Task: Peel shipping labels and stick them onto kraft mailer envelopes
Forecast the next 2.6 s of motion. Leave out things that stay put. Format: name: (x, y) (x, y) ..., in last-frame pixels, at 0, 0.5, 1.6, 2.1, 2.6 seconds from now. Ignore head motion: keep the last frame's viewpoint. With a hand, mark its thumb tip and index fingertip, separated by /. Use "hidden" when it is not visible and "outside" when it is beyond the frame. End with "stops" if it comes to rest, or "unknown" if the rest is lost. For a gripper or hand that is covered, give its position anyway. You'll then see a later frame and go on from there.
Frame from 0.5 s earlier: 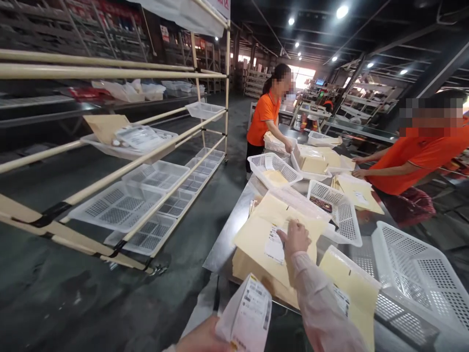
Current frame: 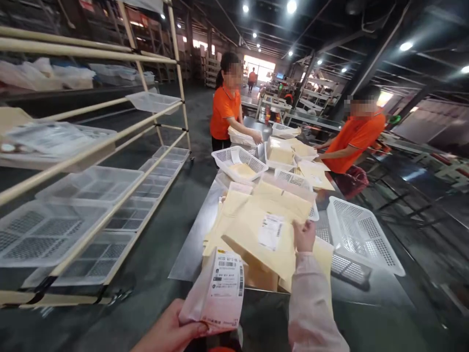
strip of shipping labels: (216, 291) (251, 297) (232, 283) (230, 288) (227, 295)
kraft mailer envelope: (270, 228) (315, 267) (315, 267) (315, 267) hidden
kraft mailer envelope: (226, 223) (226, 223) (226, 223) (250, 225) (319, 279)
left hand: (209, 326)/(207, 327) (251, 338)/(250, 332) (233, 306)/(240, 295) unknown
right hand: (297, 222)/(304, 222) (305, 274)/(289, 271) (247, 215)/(249, 214) (269, 222)/(276, 221) (340, 262)/(349, 263)

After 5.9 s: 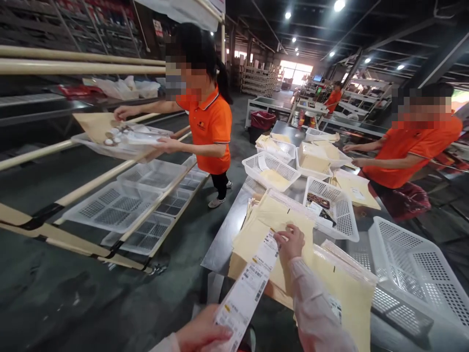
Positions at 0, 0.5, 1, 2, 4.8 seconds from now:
strip of shipping labels: (243, 295) (241, 296) (268, 271) (273, 285) (280, 289)
kraft mailer envelope: (273, 235) (307, 242) (339, 312) (353, 313) hidden
left hand: (230, 338)/(236, 329) (237, 323)/(240, 324) (276, 275)/(271, 272) (267, 294)/(266, 290) (280, 290)/(274, 279)
right hand: (277, 233)/(283, 228) (342, 250)/(348, 251) (365, 296)/(373, 300) (278, 282)/(273, 264) (280, 289)/(272, 281)

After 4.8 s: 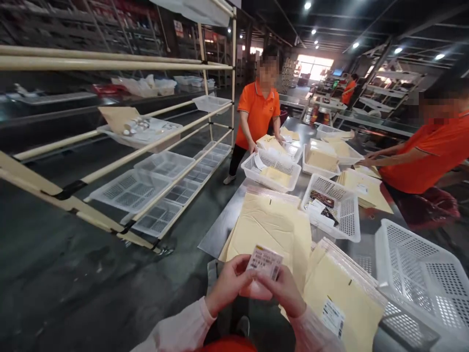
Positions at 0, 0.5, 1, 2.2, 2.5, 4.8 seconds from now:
strip of shipping labels: (261, 272) (252, 294) (230, 329) (273, 302) (279, 295) (248, 291)
kraft mailer envelope: (265, 232) (265, 232) (265, 251) (349, 299) (349, 299) hidden
right hand: (258, 270)/(255, 264) (258, 253)/(260, 255) (261, 227)/(285, 211) (273, 302)/(266, 292) (278, 281)/(276, 281) (254, 267)/(254, 269)

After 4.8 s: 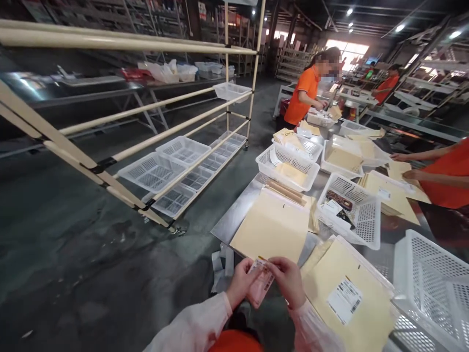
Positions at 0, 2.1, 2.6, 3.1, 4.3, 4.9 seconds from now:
strip of shipping labels: (259, 282) (261, 263) (232, 288) (245, 283) (243, 280) (239, 281)
kraft mailer envelope: hidden (270, 223) (305, 258) (346, 297) (354, 286) (354, 286)
kraft mailer envelope: hidden hidden hidden (267, 231) (267, 231) (312, 244)
left hand: (264, 269)/(259, 269) (262, 272)/(261, 264) (225, 308)/(231, 304) (244, 297)/(246, 296) (238, 300)/(239, 297) (239, 293)/(241, 292)
right hand: (267, 260)/(267, 262) (267, 239)/(272, 242) unknown

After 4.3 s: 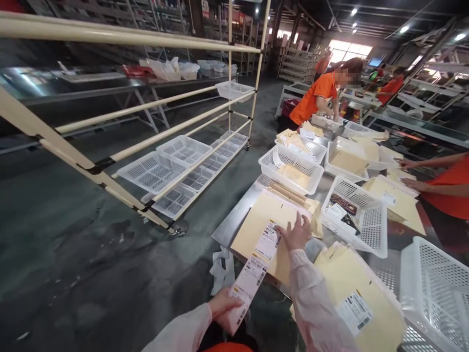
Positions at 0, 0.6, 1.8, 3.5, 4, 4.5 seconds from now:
strip of shipping labels: (245, 288) (242, 291) (255, 284) (263, 284) (252, 277) (232, 303)
kraft mailer envelope: (269, 235) (317, 252) (357, 306) stops
right hand: (281, 222)/(298, 216) (351, 262)/(353, 264) (264, 259)/(266, 262) (264, 278)/(263, 269) (276, 224)/(280, 224) (304, 234)/(307, 239)

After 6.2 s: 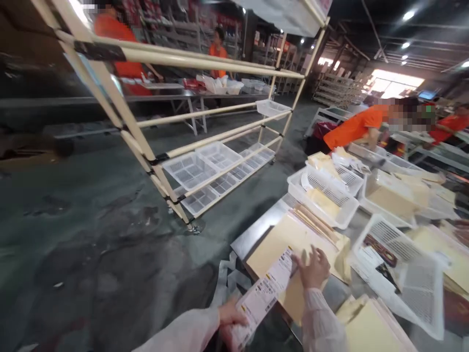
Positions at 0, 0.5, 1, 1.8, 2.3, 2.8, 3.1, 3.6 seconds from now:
strip of shipping labels: (253, 308) hidden hidden (270, 309) (236, 325) (258, 322) (289, 323) (273, 306)
kraft mailer envelope: (292, 261) (329, 309) outside outside outside hidden hidden hidden
kraft mailer envelope: hidden hidden (294, 263) (294, 263) (292, 267) outside outside outside

